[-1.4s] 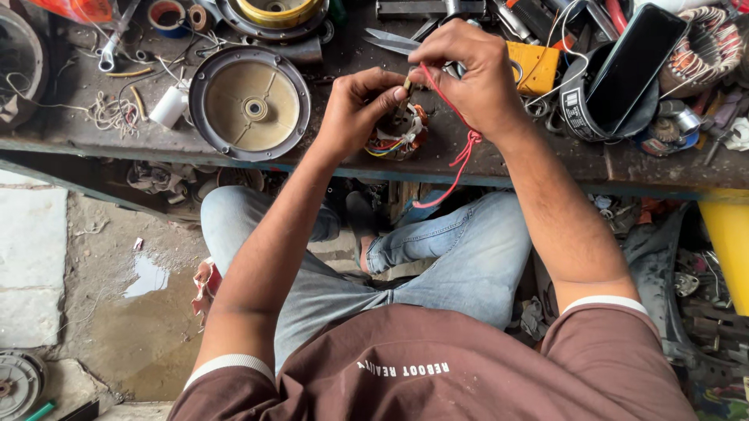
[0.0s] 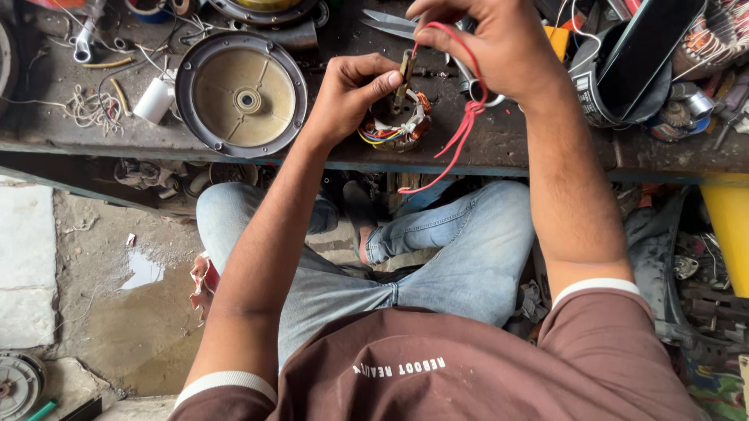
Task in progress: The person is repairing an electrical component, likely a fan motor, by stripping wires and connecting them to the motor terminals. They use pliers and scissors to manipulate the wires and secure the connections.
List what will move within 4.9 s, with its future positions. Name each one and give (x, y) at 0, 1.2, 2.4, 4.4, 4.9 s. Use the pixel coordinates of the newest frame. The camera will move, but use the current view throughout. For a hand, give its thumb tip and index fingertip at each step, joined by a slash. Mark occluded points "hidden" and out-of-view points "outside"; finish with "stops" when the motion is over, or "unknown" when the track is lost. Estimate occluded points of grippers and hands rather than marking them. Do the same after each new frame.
left hand: (399, 78)/(404, 81) (402, 88)/(410, 78) stops
right hand: (423, 36)/(420, 20) (413, 45)/(411, 43) (420, 45)/(430, 34) unknown

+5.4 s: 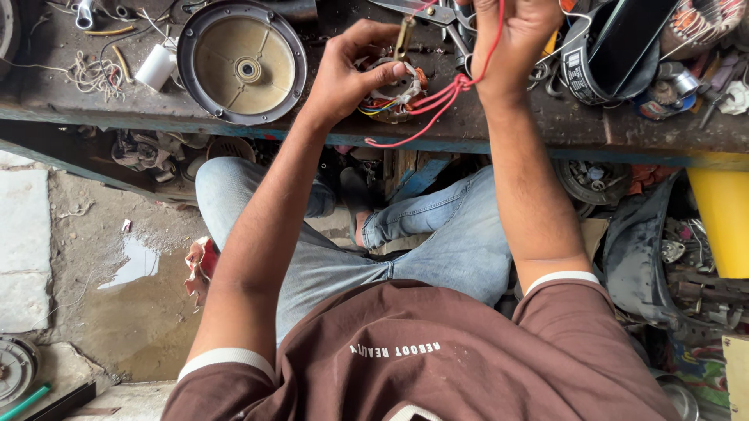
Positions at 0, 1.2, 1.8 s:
red knotted wire: (461, 83) (552, 145) (569, 103)
left hand: (405, 72)/(400, 35) (417, 103)/(418, 119) (410, 115)/(424, 137)
right hand: outside (549, 31)/(513, 35) (521, 61)/(499, 56)

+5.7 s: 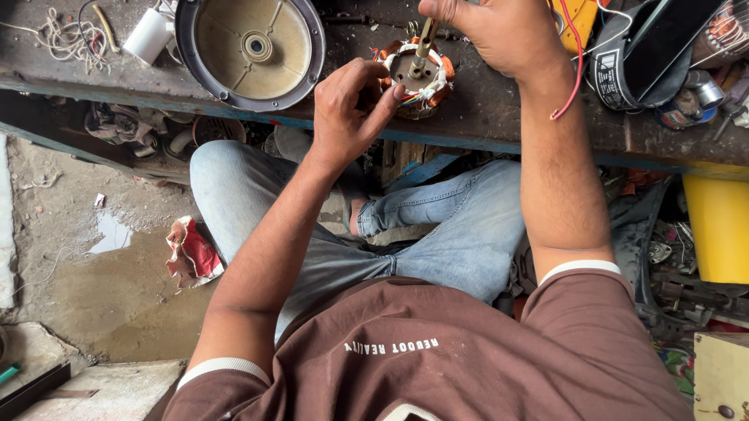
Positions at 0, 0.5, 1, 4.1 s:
red knotted wire: hidden (592, 48) hidden (558, 54)
fan motor stator with copper coils and shaft: (414, 75) (417, 74) (417, 73) (422, 92)
left hand: (402, 87)/(385, 78) (397, 82)/(385, 76) (399, 84)/(387, 78) (429, 70)/(424, 56)

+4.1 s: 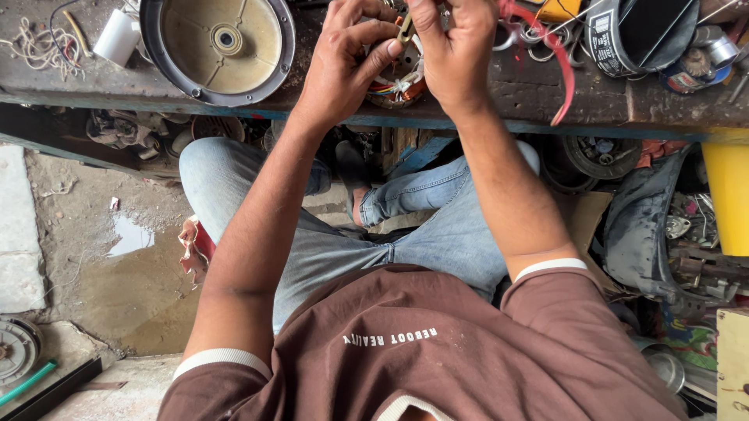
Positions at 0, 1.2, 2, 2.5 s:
red knotted wire: (524, 18) (504, 15) stops
left hand: (403, 48)/(398, 34) (435, 17)/(427, 10) (451, 4)/(426, 9) outside
right hand: outside (399, 65)/(415, 64) (391, 69)/(403, 65) (392, 66)/(397, 44)

